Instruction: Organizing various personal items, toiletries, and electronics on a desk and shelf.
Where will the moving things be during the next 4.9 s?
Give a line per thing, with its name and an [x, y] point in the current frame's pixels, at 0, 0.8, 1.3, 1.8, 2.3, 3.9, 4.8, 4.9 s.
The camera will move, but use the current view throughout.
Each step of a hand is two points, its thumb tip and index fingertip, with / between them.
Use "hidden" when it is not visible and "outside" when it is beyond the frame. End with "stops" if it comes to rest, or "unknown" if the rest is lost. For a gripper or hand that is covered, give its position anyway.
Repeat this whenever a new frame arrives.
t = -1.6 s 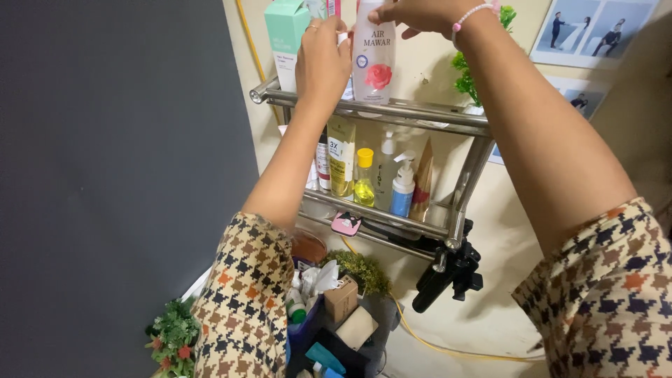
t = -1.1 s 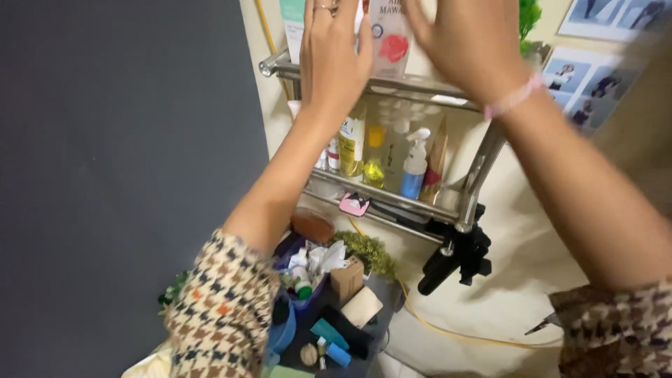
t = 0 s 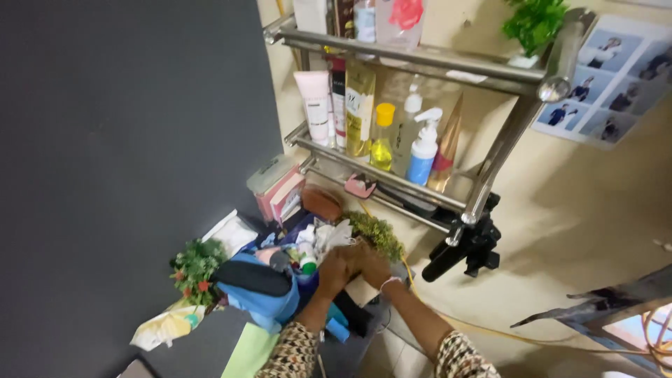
brown cardboard box: [353, 267] [358, 271] [438, 210] outside outside hidden [230, 219] [238, 219]
left hand: [355, 262]/[356, 249] [360, 281]/[352, 251] [418, 235]/[407, 173] outside outside outside [216, 240]/[220, 238] [230, 237]/[232, 234]
right hand: [367, 264]/[357, 253] [369, 280]/[359, 254] [476, 220]/[460, 166] outside outside outside [266, 212]/[262, 204] [270, 211]/[267, 206]

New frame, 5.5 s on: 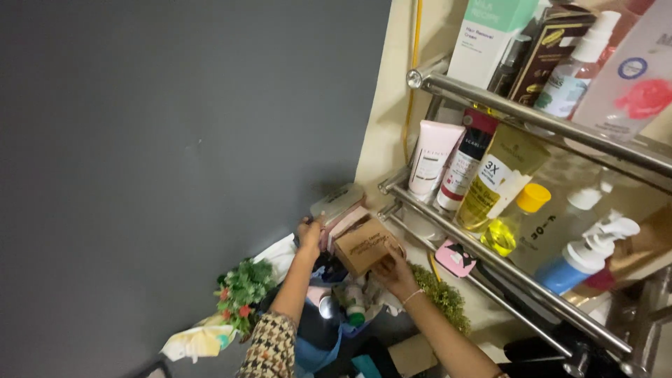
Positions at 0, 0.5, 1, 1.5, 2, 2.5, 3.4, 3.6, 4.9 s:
brown cardboard box: [364, 246] [359, 233] [352, 218] [347, 210] [351, 212] [352, 224] stops
translucent plastic case: [337, 203] [341, 201] [341, 185] [340, 189] [342, 192] [344, 208] stops
beige power bank: hidden hidden hidden hidden hidden hidden [405, 373] [409, 371] outside
left hand: [324, 213]/[317, 214] [329, 208]/[321, 212] [322, 196]/[320, 202] [327, 200]/[320, 206] [323, 202]/[315, 210] [350, 279]/[346, 266] outside/[393, 375] outside/[396, 372] outside
right hand: [388, 244]/[382, 246] [387, 231]/[383, 233] [373, 215]/[368, 220] [363, 198]/[363, 205] [368, 212]/[363, 213] [354, 274]/[353, 264] outside/[432, 358] [421, 372]/[423, 373] outside

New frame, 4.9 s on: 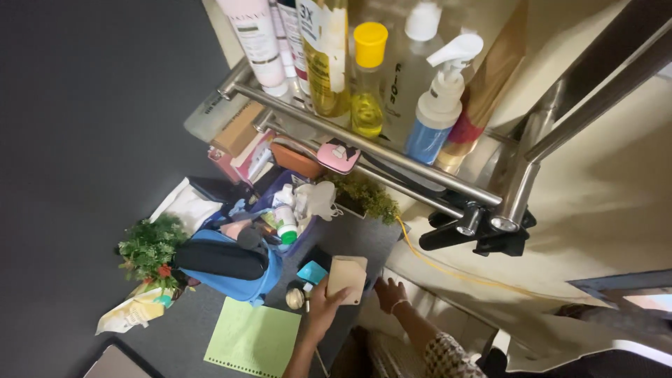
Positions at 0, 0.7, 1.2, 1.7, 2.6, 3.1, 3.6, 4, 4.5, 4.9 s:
beige power bank: [346, 279] [364, 293] [401, 307] [406, 285] [391, 280] hidden hidden hidden hidden hidden
red-brown wooden drawer: hidden [388, 285] [406, 295] [416, 315] [416, 315] [416, 315] [416, 315] [416, 315] [416, 315] [414, 323]
flat black pouch: [317, 258] [317, 258] [317, 258] [317, 258] [343, 288] [390, 287] [402, 292] [396, 306] [396, 316] [399, 328]
left hand: [349, 287]/[346, 277] [364, 301]/[359, 291] [401, 313]/[400, 300] [374, 281]/[371, 265] [343, 291]/[357, 281] [387, 285]/[391, 270] [409, 305]/[394, 282] [400, 333]/[389, 302] [384, 336]/[391, 308] [382, 340]/[391, 309]
right hand: [385, 301]/[377, 283] [399, 314]/[394, 298] [430, 314]/[422, 302] [412, 288]/[409, 285] [412, 286]/[414, 273] [385, 304]/[386, 288] [397, 305]/[405, 286] [392, 310]/[402, 291] [396, 325]/[392, 302] [433, 321]/[445, 318]

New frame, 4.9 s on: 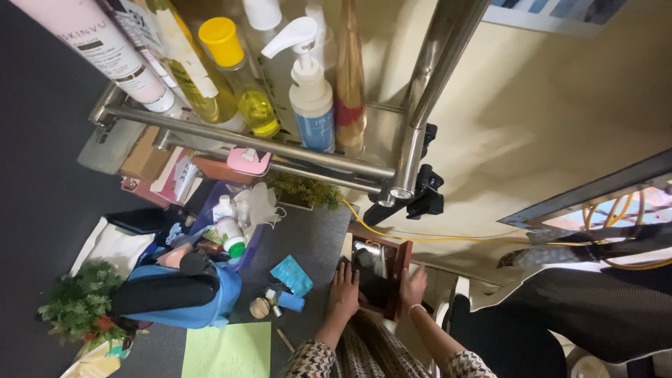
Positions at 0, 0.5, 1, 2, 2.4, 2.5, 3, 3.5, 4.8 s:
red-brown wooden drawer: [380, 273] [370, 269] [347, 269] hidden hidden hidden hidden hidden hidden
teal sachet: [291, 276] [291, 276] [291, 276] [277, 250] [234, 230] [241, 240] stops
small blue bottle with white cap: [287, 300] [287, 300] [287, 300] [287, 300] [287, 300] [287, 300] [279, 274] [211, 199] [321, 135]
small round beige jar: [259, 308] [259, 308] [259, 308] [246, 316] [241, 322] [240, 322] [231, 358] stops
gold conditioner tube: [189, 63] [189, 63] [189, 63] [189, 63] [189, 63] [189, 63] [189, 63] [189, 63] outside
left hand: [355, 297]/[357, 267] [358, 297]/[350, 268] [345, 292]/[344, 273] [268, 313]/[263, 302] [261, 308]/[249, 300] [264, 308]/[249, 299] [271, 292]/[256, 277] [210, 233]/[182, 211] [232, 84]/[156, 38]
right hand: [398, 267]/[408, 261] [378, 259]/[382, 258] [340, 247]/[341, 244] [289, 232]/[286, 222] [255, 224]/[258, 216] [266, 251]/[265, 245] [278, 278]/[271, 259] [217, 227]/[191, 184] [283, 206]/[310, 148]

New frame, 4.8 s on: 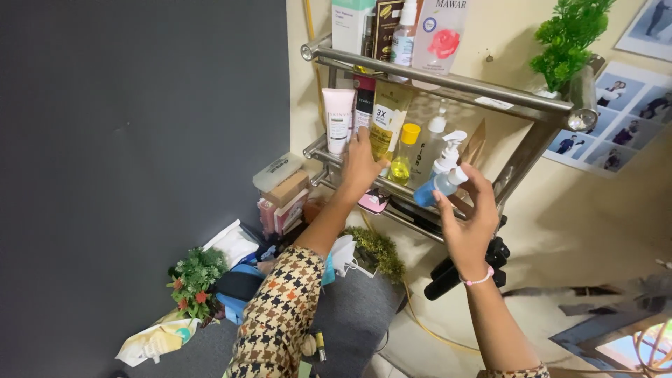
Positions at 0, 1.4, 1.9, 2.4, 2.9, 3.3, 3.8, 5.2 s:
small blue bottle with white cap: [438, 187] [413, 166] [414, 166] [418, 172] [407, 168] stops
small yellow vial: [320, 345] [320, 345] [320, 345] [320, 345] [320, 345] [320, 345] [324, 329] [355, 28]
small round beige jar: [308, 344] [308, 344] [308, 344] [308, 344] [308, 344] [304, 352] [305, 359] hidden
left hand: [388, 161]/[368, 135] [382, 156]/[381, 148] [411, 180]/[413, 149] [417, 182]/[413, 161] [341, 217]/[334, 203] [308, 354]/[306, 329] [308, 363]/[307, 340] [310, 172]/[312, 167]
right hand: [437, 193]/[463, 167] [412, 183]/[416, 152] [421, 182]/[423, 146] [437, 180]/[431, 158] [364, 248]/[361, 239] [317, 350]/[304, 343] [327, 333]/[323, 321] [347, 9]/outside

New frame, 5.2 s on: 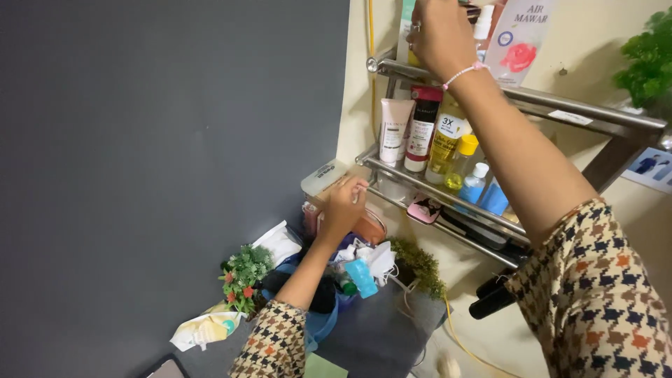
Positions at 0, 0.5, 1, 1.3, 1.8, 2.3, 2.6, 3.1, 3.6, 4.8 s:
black glasses case: [294, 290] [294, 290] [294, 290] [294, 290] [299, 288] [299, 287] [302, 288] [299, 295] [335, 328] [367, 331]
green loose-leaf paper: [324, 367] [324, 367] [324, 367] [324, 367] [324, 367] [324, 367] [324, 367] [324, 367] [324, 367] outside
left hand: [362, 190]/[364, 184] [360, 200]/[363, 195] [361, 206]/[364, 200] [350, 218]/[352, 204] [325, 295]/[308, 266] [336, 311]/[317, 274] [330, 304]/[300, 279] [306, 299]/[293, 298] [314, 344]/[302, 338] outside
right hand: [413, 37]/[418, 22] [423, 40]/[425, 36] unknown

